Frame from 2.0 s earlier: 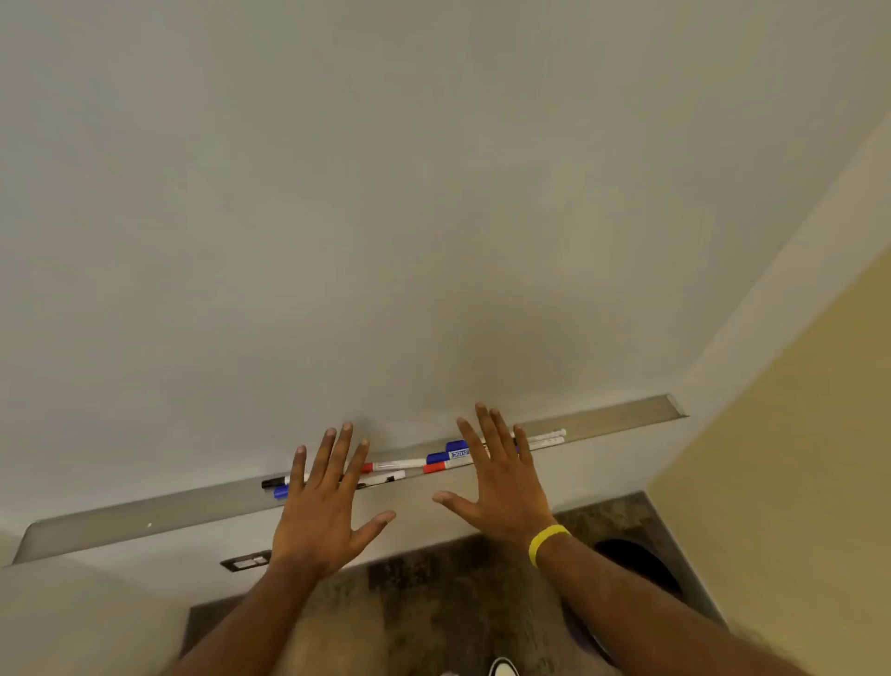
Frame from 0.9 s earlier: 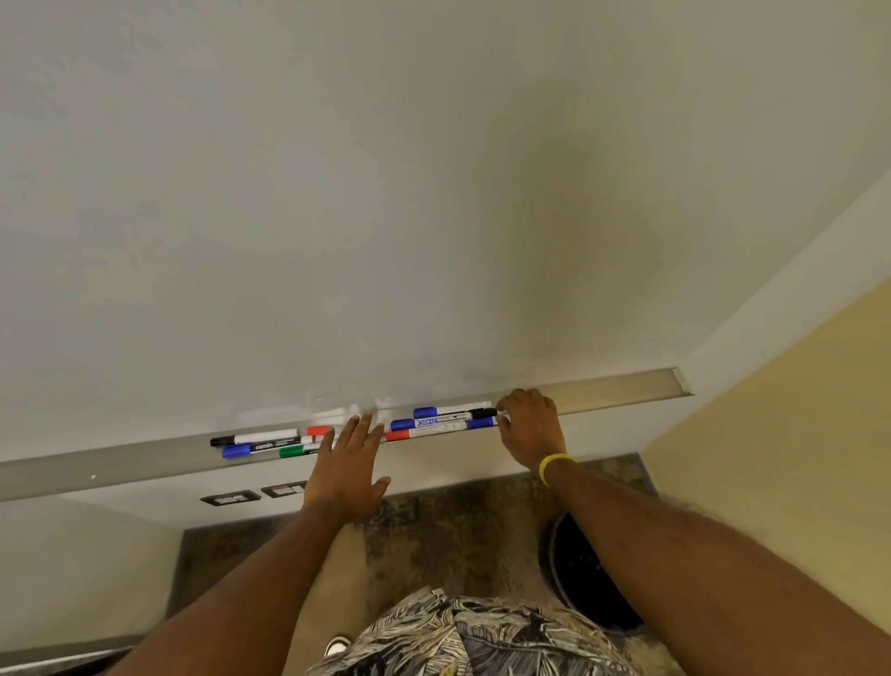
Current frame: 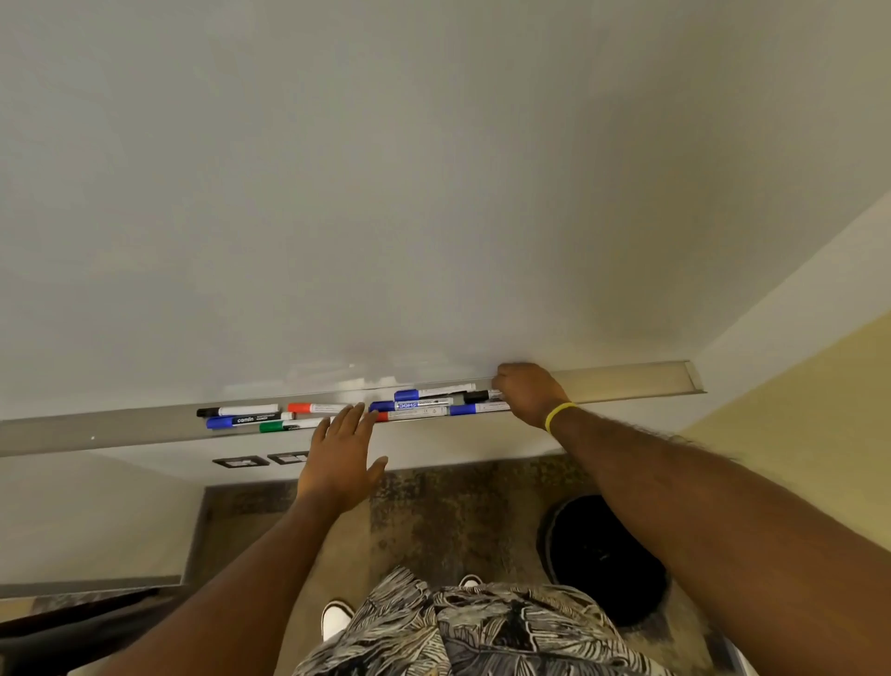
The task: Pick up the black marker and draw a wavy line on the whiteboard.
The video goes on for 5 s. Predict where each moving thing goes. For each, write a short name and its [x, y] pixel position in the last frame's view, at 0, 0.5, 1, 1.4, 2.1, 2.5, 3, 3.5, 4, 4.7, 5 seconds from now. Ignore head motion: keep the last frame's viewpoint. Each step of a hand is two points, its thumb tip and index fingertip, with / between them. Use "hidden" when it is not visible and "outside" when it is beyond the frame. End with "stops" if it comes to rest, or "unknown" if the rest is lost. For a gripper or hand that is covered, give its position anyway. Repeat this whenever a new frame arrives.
white marker with black tip: [496, 394] [482, 401] [425, 442] [387, 442] [383, 446] [380, 438] [253, 332] outside hidden hidden outside
black marker cap: [476, 396] [457, 398] [416, 428] [347, 433] [348, 417] [349, 418] [327, 424] stops
left hand: [390, 449]/[376, 404] [440, 412]/[436, 400] [405, 416]/[421, 430] [341, 417]/[356, 427] [352, 418]/[354, 414] [348, 416]/[348, 403] [260, 305]/[227, 242] outside unknown
right hand: [506, 394]/[500, 389] [484, 404]/[479, 394] [418, 435]/[415, 423] [395, 431]/[401, 437] [404, 430]/[408, 432] [403, 425]/[408, 427] [333, 320]/[326, 299] outside unknown

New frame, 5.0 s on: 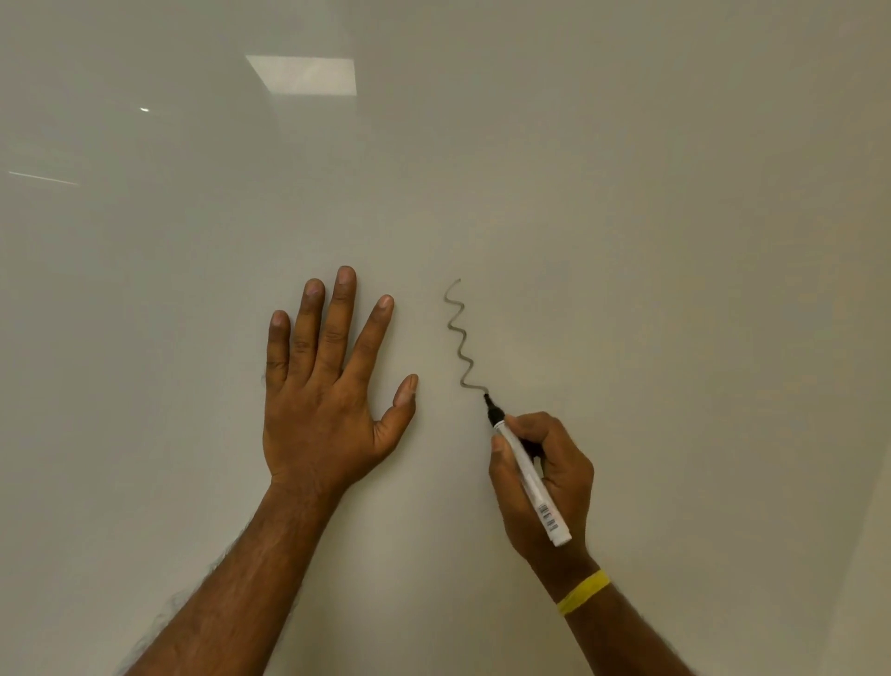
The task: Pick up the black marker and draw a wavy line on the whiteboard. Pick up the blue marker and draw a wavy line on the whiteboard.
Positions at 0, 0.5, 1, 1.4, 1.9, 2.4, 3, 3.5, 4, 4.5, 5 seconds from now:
white marker with black tip: [528, 474] [529, 535] [538, 337] [541, 381] [560, 449] [558, 527] [596, 595] outside outside outside outside
left hand: [405, 368]/[372, 293] [405, 372]/[371, 295] [404, 376]/[370, 299] [403, 379]/[369, 303] [402, 381]/[368, 307] [406, 397]/[369, 323] [444, 544]/[405, 463] outside outside outside outside
right hand: [493, 440]/[498, 438] [493, 492]/[496, 483] [501, 311]/[513, 309] [505, 353]/[517, 359] [527, 420]/[537, 426] [526, 491]/[536, 498] [548, 565]/[552, 561] outside outside outside outside

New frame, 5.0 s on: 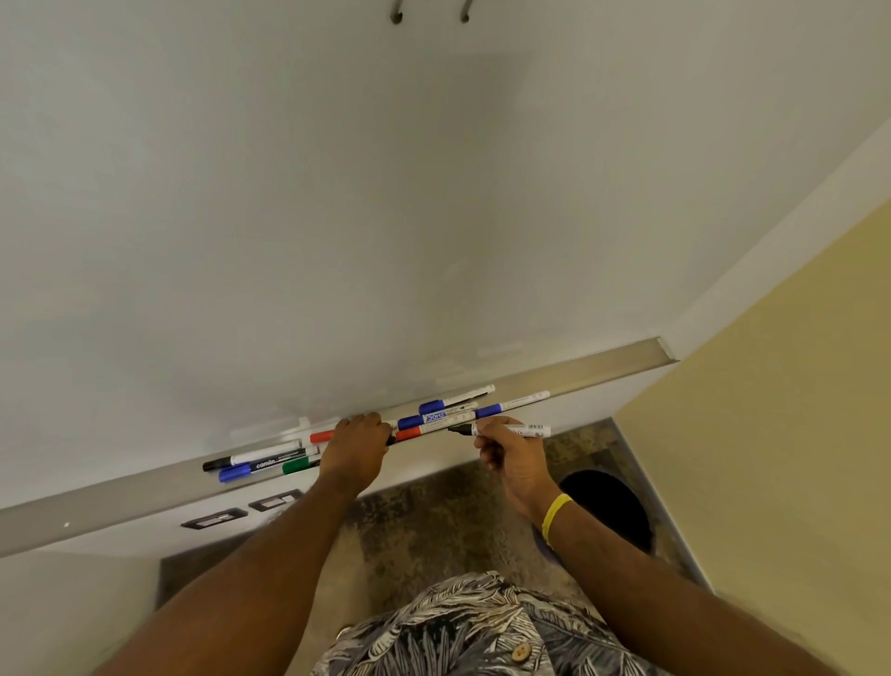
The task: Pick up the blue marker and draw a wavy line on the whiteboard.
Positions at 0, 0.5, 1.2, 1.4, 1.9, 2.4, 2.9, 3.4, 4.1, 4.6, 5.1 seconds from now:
white marker with black tip: [504, 429] [499, 425] [471, 442] [477, 439] [488, 447] [504, 432] [509, 437] [568, 395] [577, 381] [584, 382] [584, 382]
black marker cap: [390, 439] [391, 441] [413, 461] [432, 464] [452, 469] [469, 452] [478, 451] [545, 397] [559, 387] stops
left hand: [391, 439]/[390, 428] [398, 442]/[400, 428] [414, 466]/[417, 442] [428, 467]/[431, 441] [449, 468]/[459, 454] [462, 454]/[470, 437] [475, 449]/[476, 436] [477, 431]/[469, 421] [480, 428]/[469, 419] [472, 430]/[462, 421] [453, 440]/[442, 428]
right hand: [480, 425]/[478, 430] [472, 420]/[470, 425] [448, 443]/[443, 444] [457, 441]/[449, 440] [473, 446]/[459, 445] [489, 432]/[473, 441] [479, 459]/[473, 435] [548, 401]/[545, 392] [566, 386]/[559, 382] [534, 397]/[533, 389] [503, 409]/[501, 399]

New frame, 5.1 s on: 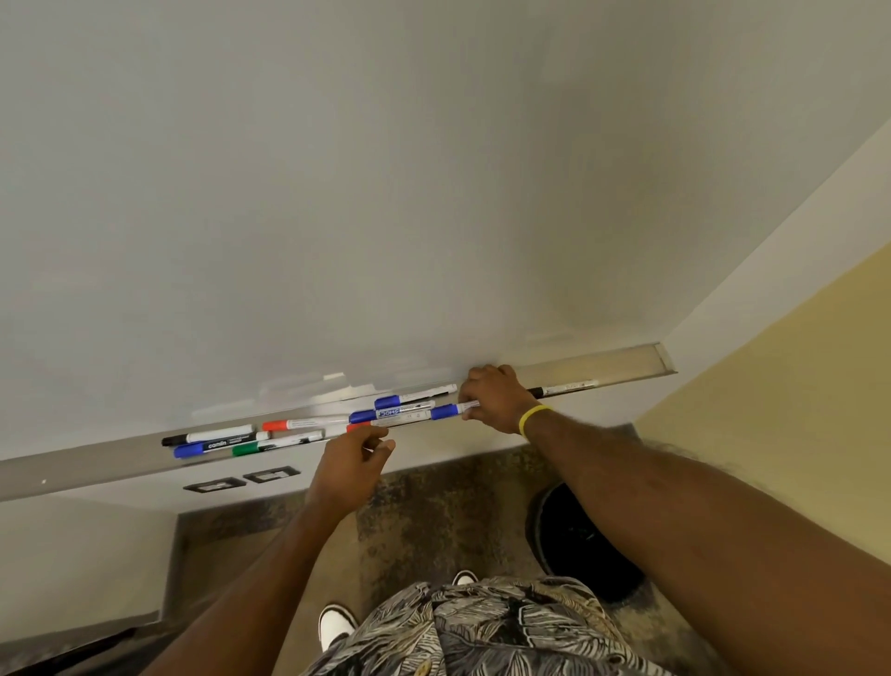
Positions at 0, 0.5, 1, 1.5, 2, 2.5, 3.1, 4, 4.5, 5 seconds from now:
white marker with blue tip: [469, 406] [432, 450] [412, 477] [464, 470] [503, 431] [516, 423] [452, 321] hidden hidden outside
blue marker cap: [444, 411] [404, 445] [387, 468] [417, 435] [451, 406] [461, 410] stops
left hand: [389, 441]/[384, 427] [394, 437]/[401, 442] [380, 458]/[390, 472] [413, 439]/[418, 431] [450, 406]/[448, 400] [452, 409]/[454, 396] [385, 315]/[386, 286] outside outside outside
right hand: [459, 411]/[461, 401] [408, 454]/[411, 446] [381, 470]/[391, 468] [435, 458]/[445, 462] [495, 428]/[490, 423] [505, 421]/[502, 411] [440, 317]/[441, 304] unknown

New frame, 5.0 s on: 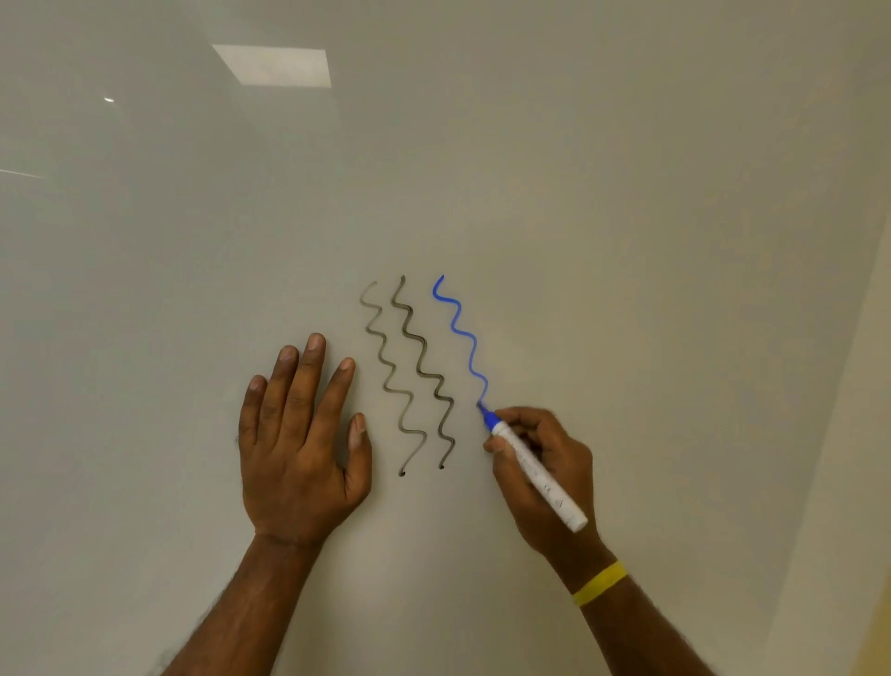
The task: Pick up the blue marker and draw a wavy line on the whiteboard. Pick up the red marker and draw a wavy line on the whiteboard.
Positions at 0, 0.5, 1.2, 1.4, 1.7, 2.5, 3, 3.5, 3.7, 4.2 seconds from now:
white marker with blue tip: [535, 470] [552, 382] [565, 397] [572, 429] [562, 497] [605, 635] outside outside outside outside
left hand: [351, 411]/[336, 358] [351, 411]/[334, 359] [352, 414]/[336, 362] [352, 416]/[336, 362] [352, 418]/[337, 364] [441, 599]/[415, 528] outside outside outside outside
right hand: [493, 445]/[493, 427] [512, 350]/[515, 337] [521, 377]/[522, 356] [528, 407]/[530, 389] [528, 467]/[527, 450] [560, 601]/[553, 586] outside outside outside outside

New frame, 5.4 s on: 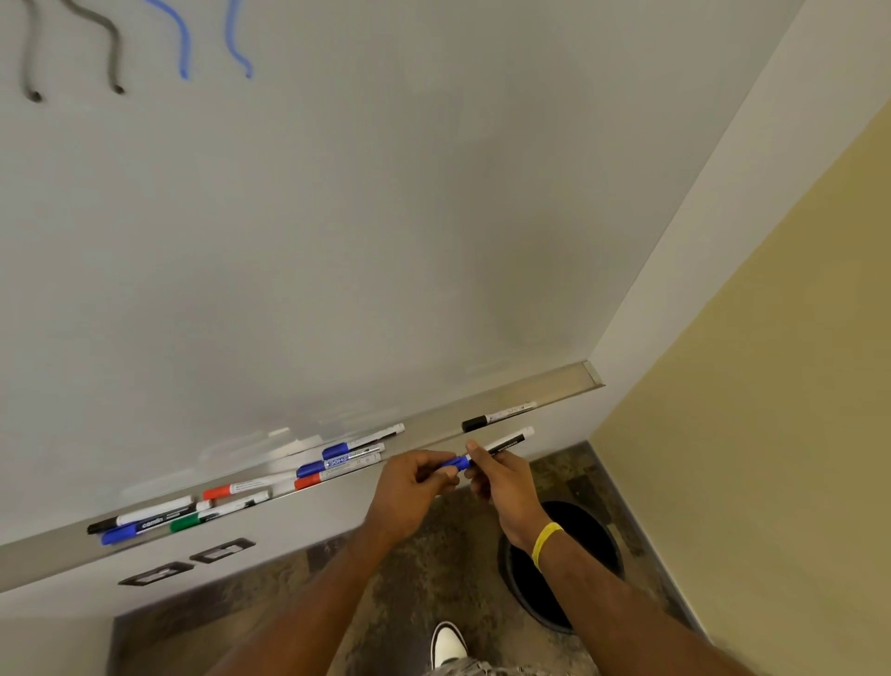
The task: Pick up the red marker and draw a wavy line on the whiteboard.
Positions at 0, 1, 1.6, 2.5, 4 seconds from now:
white marker with blue tip: [493, 447] [424, 435] [420, 442] [411, 445] hidden
blue marker cap: [454, 463] [396, 444] [395, 450] [390, 452] hidden
left hand: [450, 471]/[456, 456] [395, 444]/[397, 437] [395, 449]/[396, 443] [346, 466]/[348, 454] [277, 487]/[279, 475]
right hand: [471, 447]/[464, 466] [435, 452]/[438, 440] [430, 474]/[423, 432] [410, 466]/[401, 428] [363, 446]/[365, 441]

